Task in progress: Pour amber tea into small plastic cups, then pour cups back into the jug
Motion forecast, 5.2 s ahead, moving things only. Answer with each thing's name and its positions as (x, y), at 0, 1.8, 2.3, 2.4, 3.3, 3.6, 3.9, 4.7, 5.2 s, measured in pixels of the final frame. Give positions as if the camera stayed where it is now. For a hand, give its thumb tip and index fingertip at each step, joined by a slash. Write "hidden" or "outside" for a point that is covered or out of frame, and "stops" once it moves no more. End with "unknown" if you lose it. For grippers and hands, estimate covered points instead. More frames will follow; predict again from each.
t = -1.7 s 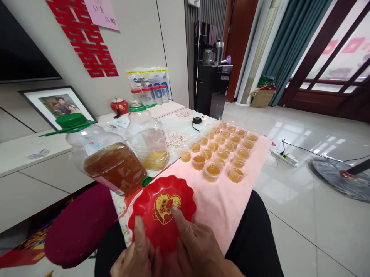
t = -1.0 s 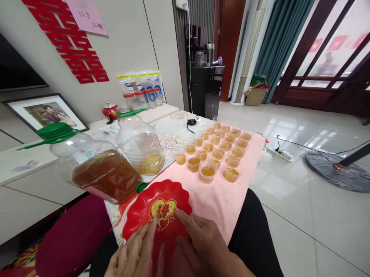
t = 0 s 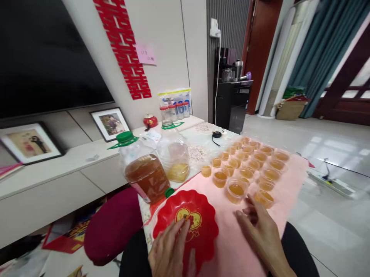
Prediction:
red scalloped plate: (186, 229) (185, 239) stops
uncapped clear jug with green handle: (173, 154) (176, 158) (182, 150) (181, 155) (173, 202) (175, 205) (176, 206) (177, 209) (178, 209)
small clear plastic cup: (236, 190) (236, 190) (236, 190) (236, 190) (236, 191) (236, 191) (236, 194) (217, 167) (195, 143)
left hand: (180, 241)/(184, 218) (171, 124)/(165, 124) (184, 115)/(175, 110) unknown
right hand: (238, 208)/(244, 196) (238, 211)/(243, 200) (238, 210)/(243, 198) (238, 210)/(243, 196) (228, 193)/(235, 187) (228, 192)/(235, 187) (228, 198)/(234, 190) (212, 178)/(215, 154) (198, 158)/(195, 137)

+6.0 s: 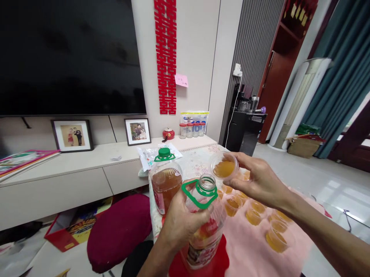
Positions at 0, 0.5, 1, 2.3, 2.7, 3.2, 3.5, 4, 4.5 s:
right hand: (225, 177)/(221, 160) (225, 175)/(218, 160) (226, 172)/(218, 158) (224, 172)/(218, 156) (224, 172)/(217, 156) (224, 172)/(217, 157) (224, 171)/(216, 156) (225, 171)/(216, 156) (226, 170)/(213, 155)

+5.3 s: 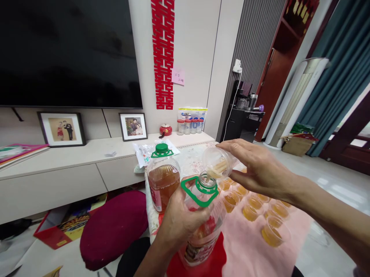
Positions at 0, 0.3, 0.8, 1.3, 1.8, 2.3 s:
small clear plastic cup: (217, 164) (217, 164) (214, 166) (209, 168) stops
right hand: (229, 166)/(217, 150) (231, 164)/(216, 149) (235, 160)/(213, 151) (220, 159)/(207, 152) stops

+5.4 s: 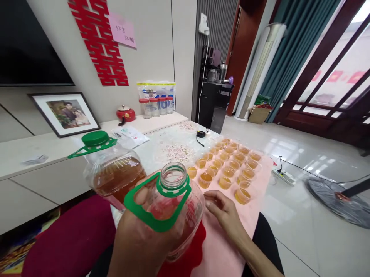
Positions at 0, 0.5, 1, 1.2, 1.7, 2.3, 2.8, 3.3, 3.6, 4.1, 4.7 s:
uncapped clear jug with green handle: hidden (178, 212) (176, 212) (176, 213) (175, 216) (174, 221) stops
small clear plastic cup: (205, 179) (206, 179) (207, 179) (206, 180) (210, 182) (207, 160) (199, 152) (195, 151) (194, 151) stops
right hand: (203, 198)/(203, 195) (204, 181)/(207, 176) (201, 177)/(205, 173) (202, 179)/(204, 175) (205, 181)/(206, 175) (201, 176)/(204, 146) (195, 168)/(194, 138) (195, 162)/(190, 134) (196, 159)/(190, 136) (197, 159)/(189, 135) (197, 157)/(187, 133)

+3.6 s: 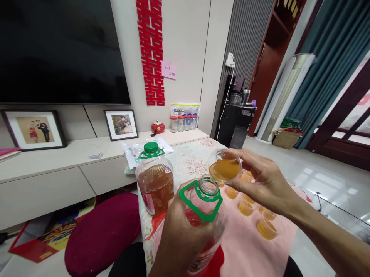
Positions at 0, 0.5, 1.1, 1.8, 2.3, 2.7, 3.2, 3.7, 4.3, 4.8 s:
small clear plastic cup: (225, 167) (224, 167) (224, 167) (222, 166) (221, 167) (221, 167) (220, 168) (219, 168) stops
left hand: (219, 209)/(203, 183) (216, 211)/(201, 183) (214, 212)/(203, 185) (214, 212)/(201, 186) (214, 211)/(200, 182) (216, 214)/(198, 182) (212, 212)/(199, 182) (211, 211)/(202, 186) (212, 209)/(204, 189) (212, 213)/(204, 184)
right hand: (226, 174)/(223, 155) (227, 174)/(222, 154) (227, 173)/(221, 153) (227, 172)/(220, 154) (231, 171)/(221, 154) (229, 170)/(219, 151) (230, 168)/(219, 150) (233, 169)/(217, 152) (233, 168)/(216, 153) (237, 165)/(213, 153)

